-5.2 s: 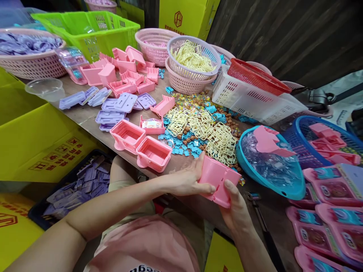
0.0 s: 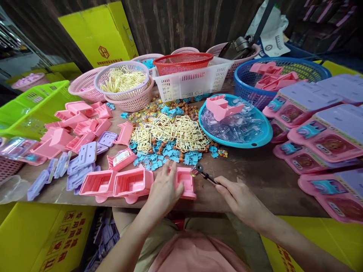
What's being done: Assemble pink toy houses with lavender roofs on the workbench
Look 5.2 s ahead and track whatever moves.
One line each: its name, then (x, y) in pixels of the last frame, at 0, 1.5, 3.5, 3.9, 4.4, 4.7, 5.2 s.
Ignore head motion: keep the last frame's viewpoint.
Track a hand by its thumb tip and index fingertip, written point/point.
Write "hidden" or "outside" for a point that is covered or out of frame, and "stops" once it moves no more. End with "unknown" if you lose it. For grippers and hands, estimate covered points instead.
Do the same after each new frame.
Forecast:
pink toy house shell: (184, 184) (181, 194) (186, 187) (185, 178) (185, 181) (176, 184) (159, 188)
pink toy house shell: (132, 184) (132, 184) (132, 184) (132, 184) (132, 184) (130, 184) (122, 189)
black-handled ratchet wrench: (233, 193) (231, 200) (271, 192) (290, 194) (283, 197) stops
left hand: (180, 181)/(176, 163) (184, 184)/(181, 158) (182, 208)/(156, 166) (170, 176)/(179, 174) (173, 181)/(186, 183) (152, 191)/(149, 178) (122, 161)/(121, 151)
right hand: (217, 184)/(210, 187) (223, 192)/(209, 179) (256, 176)/(253, 167) (263, 171)/(263, 164) (188, 195)/(194, 162) (191, 195)/(183, 167) (194, 152)/(192, 135)

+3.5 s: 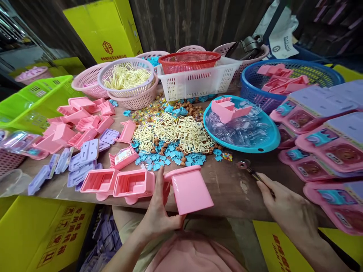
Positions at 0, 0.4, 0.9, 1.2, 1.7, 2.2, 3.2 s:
pink toy house shell: (189, 190) (188, 180) (188, 183) (179, 186) (161, 189) stops
pink toy house shell: (133, 184) (133, 184) (133, 184) (130, 184) (124, 189) stops
pink toy house half: (127, 131) (127, 131) (127, 131) (127, 131) (127, 131) (126, 124) (190, 184)
pink toy house half: (229, 110) (229, 110) (229, 110) (229, 110) (229, 110) (236, 101) (240, 180)
black-handled ratchet wrench: (278, 199) (298, 203) (301, 213) stops
left hand: (185, 212)/(159, 167) (174, 178)/(182, 176) (176, 183)/(189, 186) (154, 192)/(151, 179) (125, 160)/(123, 150) (119, 129)/(121, 133) (212, 222)/(220, 213)
right hand: (262, 182)/(258, 172) (268, 177)/(268, 169) (191, 198)/(198, 165) (194, 198)/(187, 170) (199, 154)/(197, 137) (247, 102)/(246, 113) (241, 205)/(234, 200)

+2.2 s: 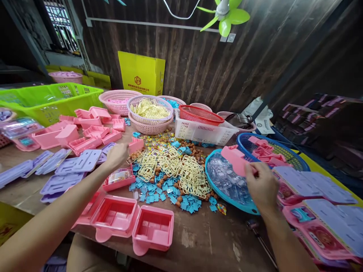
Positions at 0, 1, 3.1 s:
pink toy house half: (136, 145) (183, 231) (206, 244)
pink toy house half: (237, 160) (235, 240) (232, 253)
left hand: (130, 149)/(129, 152) outside (222, 262)/(200, 202)
right hand: (246, 165)/(244, 172) outside/(228, 264) outside/(227, 210)

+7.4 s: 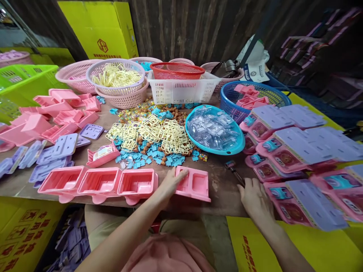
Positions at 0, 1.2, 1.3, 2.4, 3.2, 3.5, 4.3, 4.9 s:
pink toy house half: (192, 190) (192, 189) (192, 189) (173, 175) (188, 182) (199, 178) (197, 166) (194, 172)
pink toy house half: (193, 181) (193, 179) (193, 179) (178, 186) (186, 190) (200, 194) (192, 181) (191, 187)
black-handled ratchet wrench: (250, 193) (240, 205) (240, 205) (239, 201) (219, 193) (247, 191) stops
left hand: (187, 168)/(185, 171) (189, 183)/(189, 164) (188, 183)/(189, 164) (194, 203)/(198, 186) (189, 193)/(178, 159) (194, 203)/(182, 159) (178, 167)/(188, 172) (179, 176)/(192, 182)
right hand: (239, 180)/(239, 183) (231, 197)/(219, 180) (231, 198)/(219, 182) (228, 192)/(219, 177) (211, 184)/(202, 169) (235, 182)/(231, 167) (223, 191)/(228, 166) (184, 196)/(205, 162)

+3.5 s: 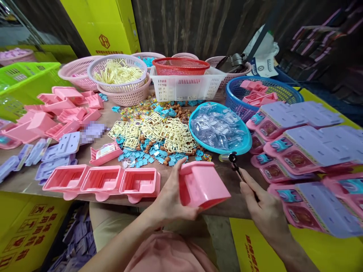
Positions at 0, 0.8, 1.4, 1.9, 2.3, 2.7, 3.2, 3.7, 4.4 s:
pink toy house shell: (140, 183) (140, 183) (140, 183) (139, 183) (136, 184) (146, 183) (157, 180) stops
pink toy house shell: (66, 179) (66, 179) (66, 179) (66, 179) (63, 178) (66, 182) (77, 178) (83, 179) (90, 182)
pink toy house shell: (102, 181) (102, 181) (102, 181) (102, 181) (102, 181) (110, 182) (118, 180) (122, 178) (124, 179)
pink toy house half: (201, 178) (200, 168) (195, 175) (190, 176) (159, 177) (166, 173) (176, 170) (175, 167) (170, 168)
pink toy house half: (202, 194) (195, 186) (189, 196) (180, 192) (130, 191) (137, 186) (147, 178) (146, 173) (138, 176)
left hand: (197, 205)/(185, 159) (180, 168)/(191, 172) (181, 177)/(194, 183) (152, 190)/(155, 177) (89, 175)/(86, 163) (99, 179)/(99, 167) (106, 180)/(101, 168) (110, 178)/(110, 168) (140, 136)/(138, 127)
right hand: (240, 184)/(235, 168) (227, 193)/(233, 167) (186, 197)/(208, 163) (202, 194)/(201, 169) (174, 195)/(168, 176) (166, 188)/(160, 186) (175, 188)/(173, 185) (176, 190)/(171, 184) (185, 134)/(185, 126)

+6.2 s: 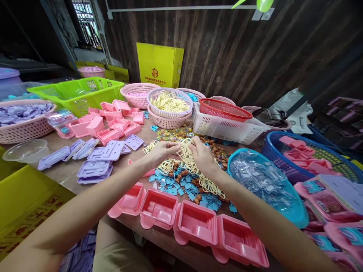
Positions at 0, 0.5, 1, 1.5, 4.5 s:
bunch of pale yellow plastic window frames: (186, 150) (196, 156) (192, 158) (165, 144) (198, 174)
left hand: (184, 145)/(183, 152) (150, 144)/(150, 142) (152, 152)/(149, 146) (156, 152)/(159, 150) (162, 126)/(160, 126)
right hand: (189, 146)/(190, 147) (193, 153)/(192, 151) (192, 156)/(191, 155) (165, 142)/(165, 135) (204, 170)/(200, 172)

